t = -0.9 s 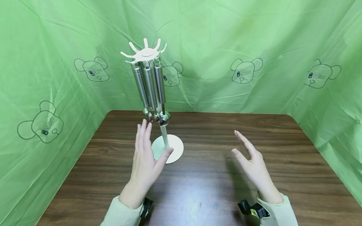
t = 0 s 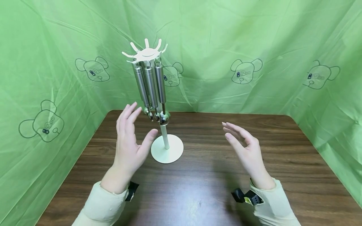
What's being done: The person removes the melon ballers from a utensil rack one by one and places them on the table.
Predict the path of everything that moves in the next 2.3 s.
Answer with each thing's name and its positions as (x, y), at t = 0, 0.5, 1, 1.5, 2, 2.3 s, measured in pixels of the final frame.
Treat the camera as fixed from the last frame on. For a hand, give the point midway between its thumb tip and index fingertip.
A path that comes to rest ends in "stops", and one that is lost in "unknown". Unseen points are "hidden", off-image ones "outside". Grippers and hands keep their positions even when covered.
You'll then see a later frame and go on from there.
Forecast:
left hand: (146, 119) (145, 108) (135, 80) (137, 54) (144, 52) (147, 52)
right hand: (227, 129) (216, 122) (204, 117) (188, 110) (179, 100) (174, 96)

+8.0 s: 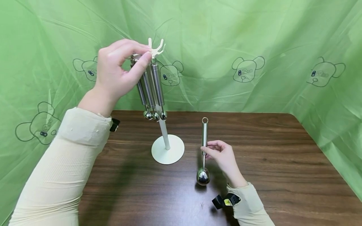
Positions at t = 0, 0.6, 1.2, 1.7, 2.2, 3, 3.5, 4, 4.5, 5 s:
large steel melon baller: (204, 149) (201, 155) (199, 159) (199, 161) stops
right hand: (204, 148) (200, 151) (198, 153) (198, 155) (198, 155) (201, 152) (201, 141) (196, 133) (189, 123) (180, 111)

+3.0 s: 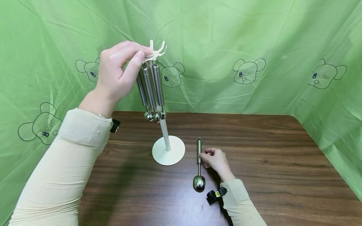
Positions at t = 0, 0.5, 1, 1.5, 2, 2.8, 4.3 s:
right hand: (202, 153) (202, 142) (196, 134) (190, 124) (180, 112) (173, 100) (165, 95)

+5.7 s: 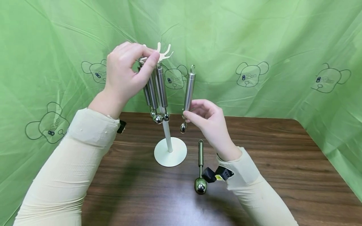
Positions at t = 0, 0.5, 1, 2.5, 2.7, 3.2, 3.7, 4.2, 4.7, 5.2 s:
small oval steel melon baller: (188, 99) (193, 116) (201, 124) (212, 142) (212, 144) (211, 147) (212, 149) (211, 154) (211, 156) (212, 160)
right hand: (185, 109) (191, 126) (198, 134) (208, 145) (208, 147) (209, 150) (210, 151) (209, 155) (209, 158) (210, 160)

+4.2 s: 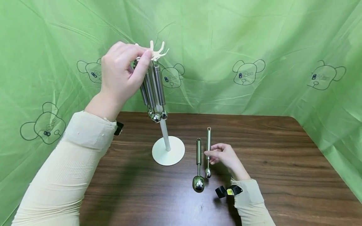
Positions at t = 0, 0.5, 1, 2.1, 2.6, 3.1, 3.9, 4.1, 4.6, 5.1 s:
small oval steel melon baller: (209, 152) (208, 154) (210, 158) (211, 160) stops
right hand: (207, 153) (206, 156) (208, 159) (208, 161) (208, 160) (208, 160) (208, 158) (209, 158) (211, 157) (210, 151)

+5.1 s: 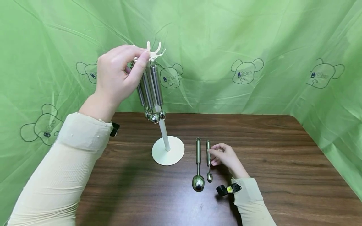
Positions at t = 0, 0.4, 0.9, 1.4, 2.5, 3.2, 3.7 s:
right hand: (210, 151) (207, 146) (202, 138) (196, 125) (176, 105) (166, 94) (160, 93)

